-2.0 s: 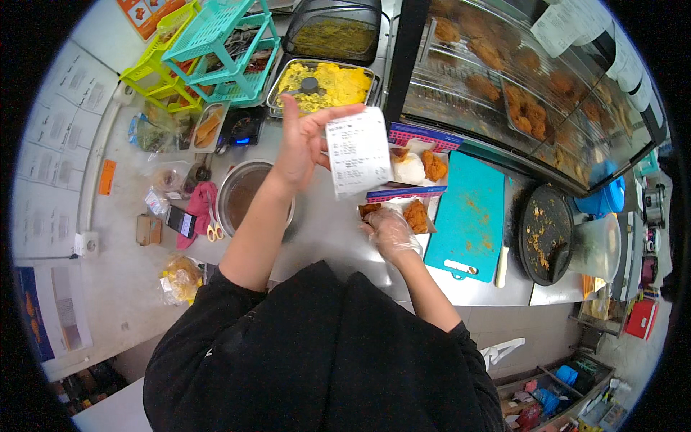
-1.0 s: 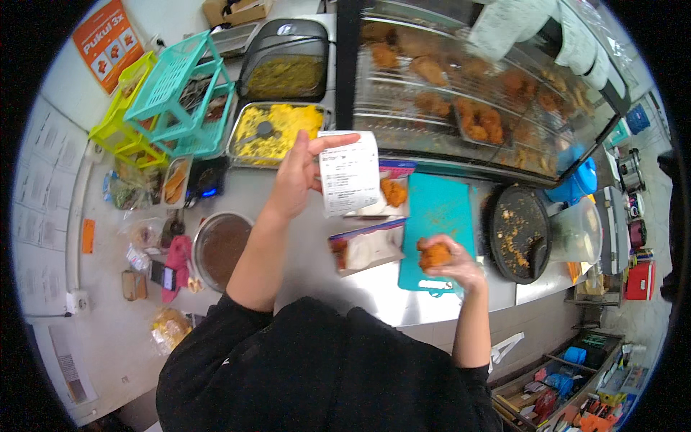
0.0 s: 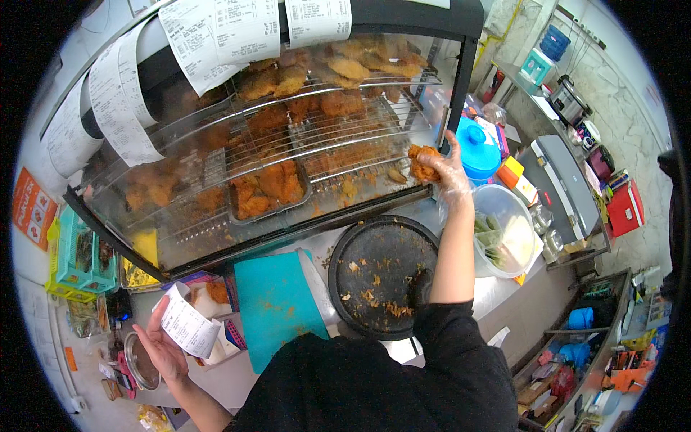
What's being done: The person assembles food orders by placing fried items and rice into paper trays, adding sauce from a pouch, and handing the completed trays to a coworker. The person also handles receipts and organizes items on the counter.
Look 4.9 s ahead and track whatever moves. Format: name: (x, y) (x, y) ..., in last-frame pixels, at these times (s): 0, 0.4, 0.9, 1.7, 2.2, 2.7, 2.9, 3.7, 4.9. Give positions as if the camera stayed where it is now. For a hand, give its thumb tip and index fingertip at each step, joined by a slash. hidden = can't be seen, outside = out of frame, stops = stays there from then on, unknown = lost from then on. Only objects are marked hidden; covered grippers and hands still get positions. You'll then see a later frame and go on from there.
white paper order receipt: (190, 323) (206, 305) (196, 313) (187, 402) (193, 353) (201, 354) (193, 361) (177, 287) (203, 342)
pink and blue paper meal box with rice: (219, 343) (219, 343) (219, 343) (219, 343) (219, 343) (215, 337) (213, 333) (224, 334) outside
pink and blue paper meal box with rice: (208, 294) (208, 294) (208, 294) (208, 294) (208, 294) (208, 294) (208, 294) (205, 291) (241, 352)
small fried chicken piece: (424, 163) (411, 146) (397, 101) stops
large fried chicken piece: hidden hidden hidden (356, 222) (221, 341) (212, 338) (224, 333) (233, 328) outside
sliding glass door of the food warmer: (337, 140) (250, 182) stops
left hand: (132, 324)/(163, 299) (144, 301)/(181, 280) (140, 310)/(172, 290) (173, 381)/(176, 389) (207, 348)/(201, 347) (203, 350)/(202, 344) (200, 353)/(198, 349) (198, 291)/(198, 299) (211, 326)/(220, 317)
right hand: (418, 159)/(447, 135) (413, 141)/(421, 117) (342, 168)/(346, 160) (358, 220)/(354, 192) (220, 350)/(215, 321) (221, 354)/(213, 346) (210, 353)/(206, 340) (242, 328)/(248, 323) outside

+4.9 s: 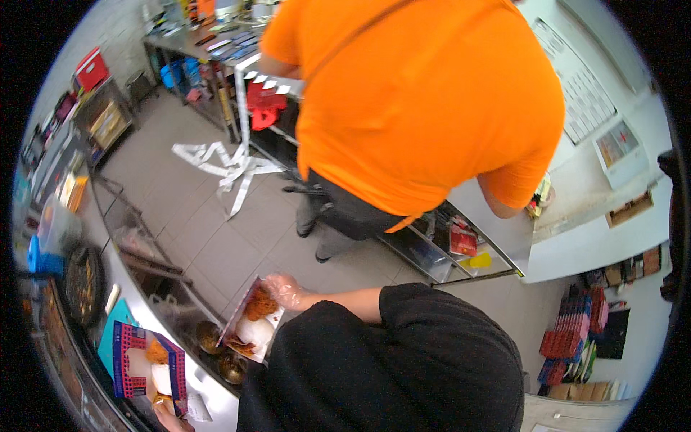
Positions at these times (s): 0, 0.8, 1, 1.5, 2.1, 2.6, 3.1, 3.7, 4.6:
white paper order receipt: (198, 407) (421, 258) (457, 220) (469, 159) hidden hidden hidden hidden hidden
pink and blue paper meal box with rice: (253, 321) (503, 275) (513, 258) (492, 192) hidden hidden hidden hidden hidden
pink and blue paper meal box with rice: (151, 367) (457, 229) (483, 191) (498, 163) hidden hidden hidden hidden hidden
large fried chicken piece: (260, 303) (504, 281) (513, 267) (488, 201) hidden hidden hidden hidden hidden
sliding glass door of the food warmer: (65, 369) (65, 369) (65, 369) (65, 369) (65, 369) (65, 369) (65, 369) (62, 353) (47, 321)
left hand: (160, 398)/(156, 392) (433, 228)/(426, 208) (463, 190)/(456, 173) (482, 177)/(468, 160) (348, 305)/(358, 300) (184, 321)/(192, 328) (129, 418)/(126, 419) (93, 375)/(95, 387) outside
right hand: (265, 285)/(267, 287) (515, 283)/(511, 288) (522, 270)/(520, 274) (500, 214)/(505, 212) (326, 279)/(322, 272) (122, 311)/(120, 291) (90, 374)/(75, 359) (44, 302)/(42, 309) (114, 388)/(114, 391)

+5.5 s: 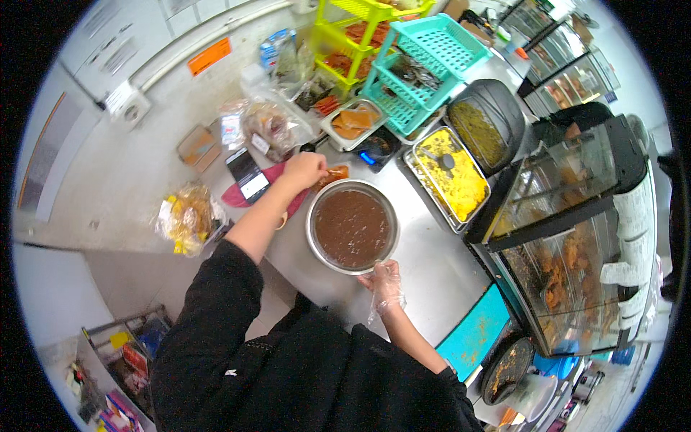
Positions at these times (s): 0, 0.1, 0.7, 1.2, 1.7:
steel bowl of brown sauce: (352, 226) (350, 221) (344, 198) stops
small plastic sauce pouch: (334, 175) (326, 149) (352, 114) hidden hidden
left hand: (327, 174)/(322, 167) (325, 139)/(318, 136) (379, 98)/(372, 99) (510, 224)/(506, 210) (440, 396)/(444, 389)
right hand: (375, 261)/(382, 263) (373, 255)/(380, 257) (613, 224)/(611, 216) (470, 343)/(478, 334) (527, 412)/(525, 416)

